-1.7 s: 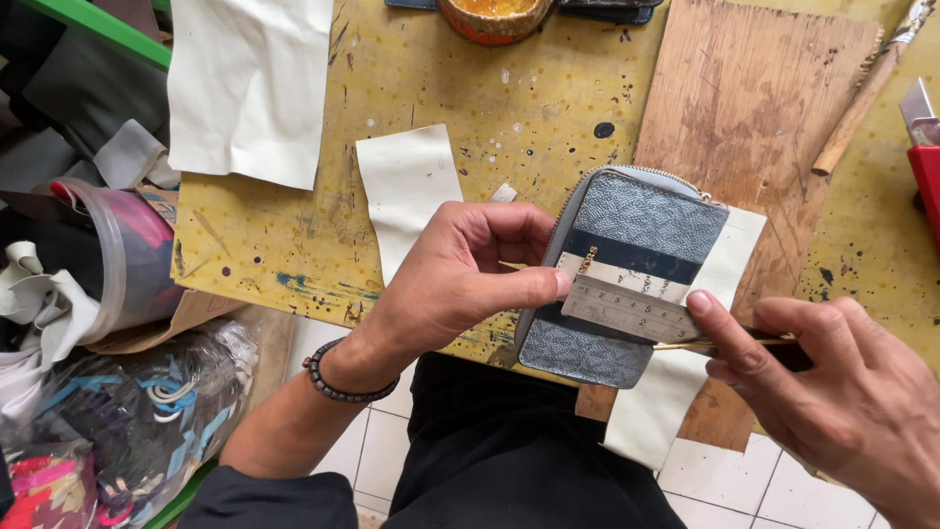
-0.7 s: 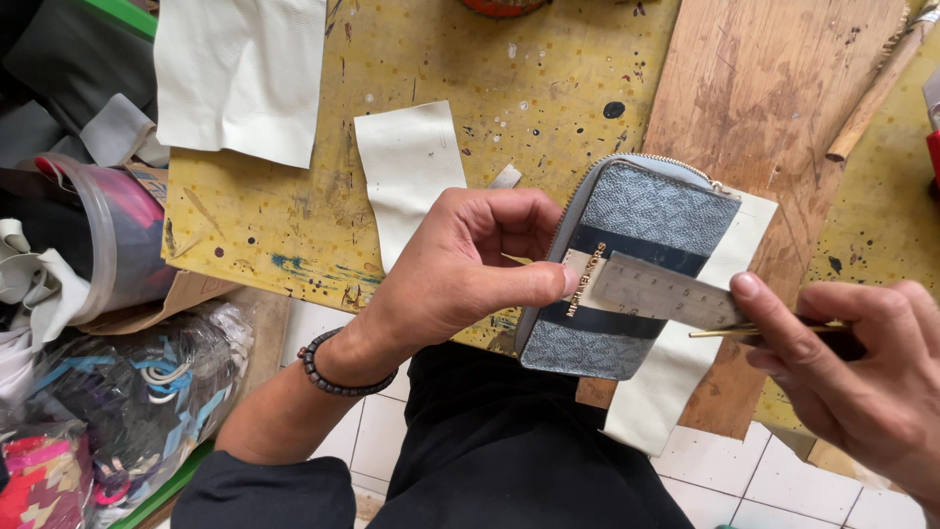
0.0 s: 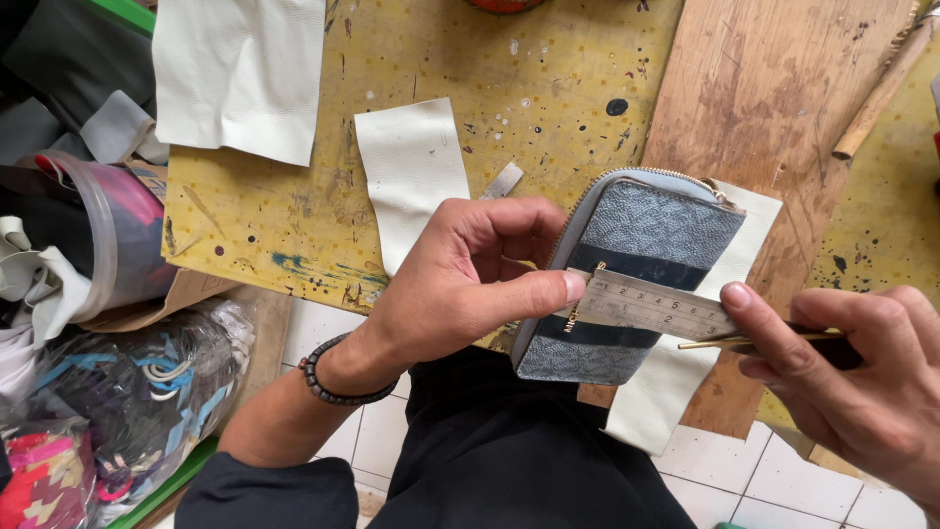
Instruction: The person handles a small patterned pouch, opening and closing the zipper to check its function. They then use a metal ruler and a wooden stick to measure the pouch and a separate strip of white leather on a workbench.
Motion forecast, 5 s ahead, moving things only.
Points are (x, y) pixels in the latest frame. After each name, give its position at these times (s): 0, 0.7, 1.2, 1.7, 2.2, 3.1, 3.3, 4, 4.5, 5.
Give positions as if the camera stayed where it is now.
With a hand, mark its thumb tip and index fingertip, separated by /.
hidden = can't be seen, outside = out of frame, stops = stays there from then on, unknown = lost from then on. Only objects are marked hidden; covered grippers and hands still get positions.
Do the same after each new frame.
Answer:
blue patterned zip pouch: (627, 276) (628, 280) (628, 280) (545, 178) (537, 174) stops
metal ruler: (730, 323) (725, 324) (725, 323) (836, 290) (815, 343) outside (936, 394) (767, 318) (757, 292) (757, 289)
thin wooden stick: (756, 339) (749, 339) (749, 339) (841, 306) (816, 353) outside outside (789, 331) (779, 295) (773, 296)
long white leather strip: (696, 323) (696, 323) (696, 323) (696, 323) (696, 323) (729, 292) outside (774, 273) (767, 264) (768, 262)
left hand: (585, 289)/(591, 269) (585, 291)/(583, 275) (584, 291)/(576, 279) (482, 124)/(491, 81) (708, 183)/(751, 186) (686, 227)/(698, 231) (867, 232)/(890, 230) (625, 294)/(616, 266) (623, 289)/(619, 254) (628, 288)/(620, 270)
right hand: (758, 350)/(738, 290) (748, 351)/(728, 291) (748, 353)/(728, 290) (838, 328)/(862, 261) (807, 379)/(838, 319) outside outside (812, 336)/(762, 299) (789, 291)/(740, 264) (773, 292)/(737, 261)

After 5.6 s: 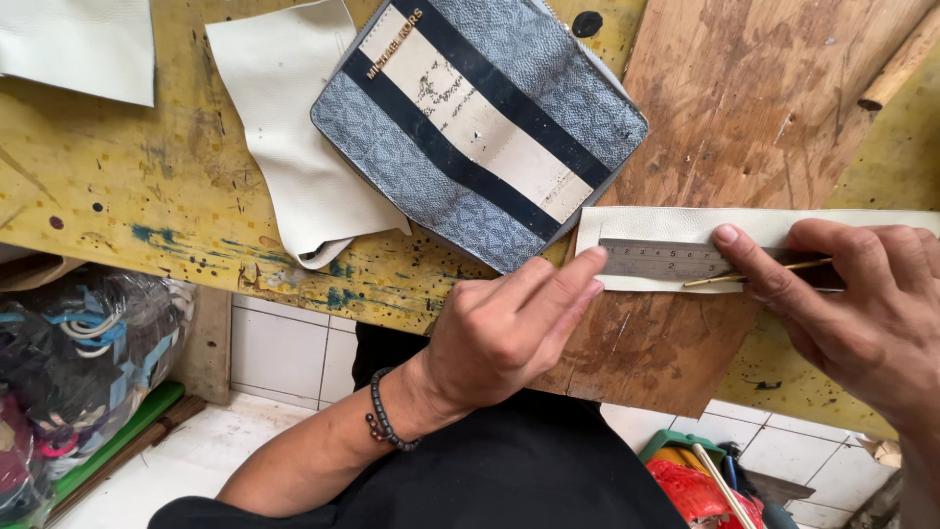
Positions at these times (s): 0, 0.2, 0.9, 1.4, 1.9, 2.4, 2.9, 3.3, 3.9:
thin wooden stick: (759, 272) (761, 273) (776, 276) (832, 303) (793, 252) (728, 251) (725, 248) (776, 252) (709, 321)
left hand: (585, 281)/(599, 258) (568, 285)/(602, 251) (560, 285)/(604, 253) (562, 283)/(604, 252) (562, 282)/(607, 251) (564, 281)/(607, 251) (568, 280)/(606, 250) (567, 283)/(607, 252) (597, 284)/(608, 251)
right hand: (765, 267)/(727, 230) (762, 276)/(730, 230) (759, 277)/(746, 234) (835, 294)/(801, 255) (727, 253)/(710, 247) (688, 241)/(677, 237) (684, 239)/(674, 238) (744, 240)/(723, 238) (673, 302)/(664, 299)

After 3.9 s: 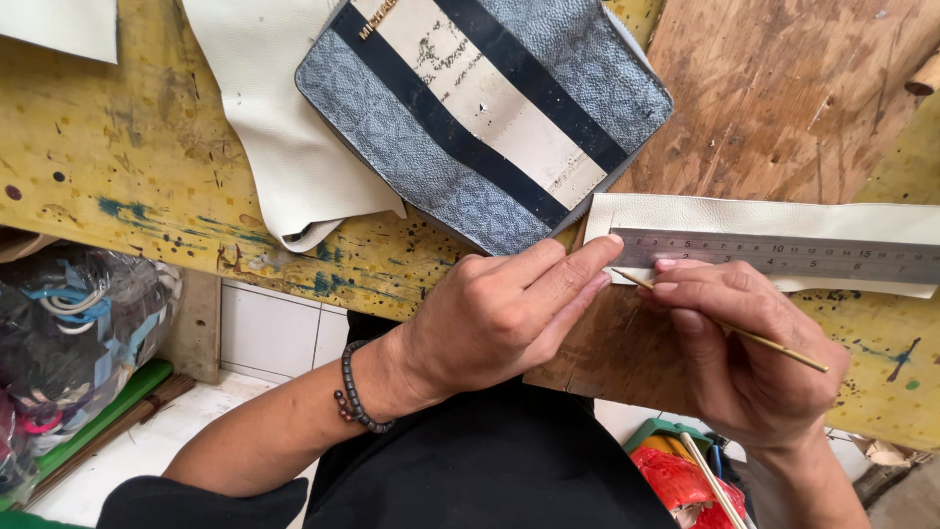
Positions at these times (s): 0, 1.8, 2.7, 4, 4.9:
metal ruler: (783, 256) (901, 373) (614, 405) (615, 404) (629, 422)
thin wooden stick: (720, 320) hidden (620, 461) (622, 457) (722, 399)
long white leather strip: (775, 238) (807, 277) (789, 284) stops
left hand: (602, 277)/(615, 242) (614, 299)/(614, 292) (594, 348)/(593, 315) stops
right hand: (682, 299)/(672, 295) (833, 442)/(902, 387) (594, 427)/(617, 402) (593, 427)/(620, 401) (706, 387)/(681, 371)

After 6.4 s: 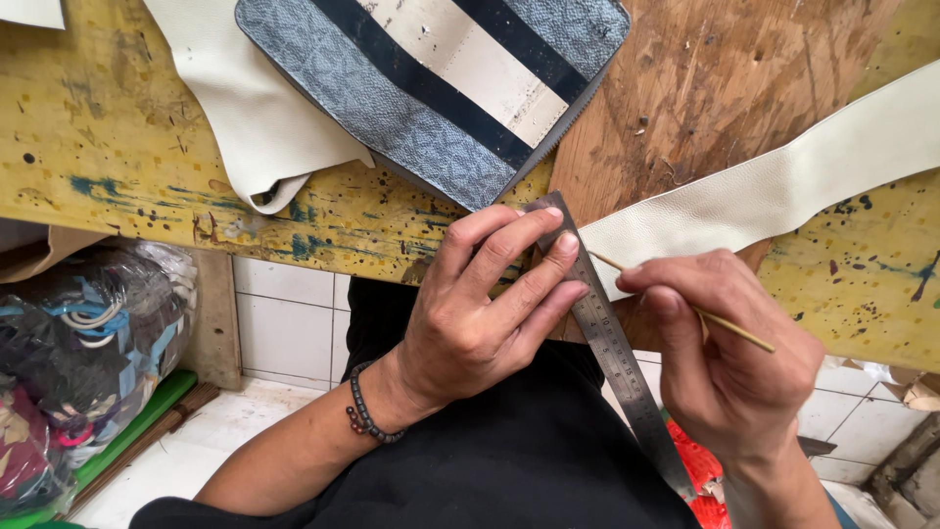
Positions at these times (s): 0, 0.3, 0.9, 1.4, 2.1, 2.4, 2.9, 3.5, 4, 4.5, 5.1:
blue patterned zip pouch: (435, 51) (435, 51) (435, 51) (435, 51) (435, 51) (435, 51) (435, 51) (455, 25) (451, 168) (563, 238) (571, 222)
metal ruler: (617, 350) (617, 356) (838, 339) (847, 338) (750, 332) (694, 332) (674, 319) (676, 296) (817, 322) (746, 288) (741, 276)
thin wooden stick: (681, 301) (747, 414) (819, 468) (815, 466) (769, 448) (745, 438) (708, 423) (727, 393) (916, 446) (865, 400) (873, 381)
long white leather strip: (778, 191) (778, 191) (784, 199) (792, 162) (695, 92) (669, 62) stops
left hand: (580, 281)/(572, 243) (578, 281)/(569, 247) (730, 218)/(754, 166) (784, 191)/(774, 147) (679, 180)/(655, 102) (646, 212)/(614, 164) (378, 81)/outside (371, 39)/outside (334, 152)/(322, 44) (522, 213)/(542, 188) (549, 179)/(545, 173)
right hand: (657, 288)/(634, 285) (714, 389)/(686, 384) (750, 426)/(781, 402) (751, 416)/(793, 392) (706, 400)/(773, 362) (672, 388)/(718, 353) (656, 377)/(703, 344) (660, 344)/(719, 314) (806, 372)/(889, 316) (777, 327)/(837, 279) (777, 308)/(837, 257)

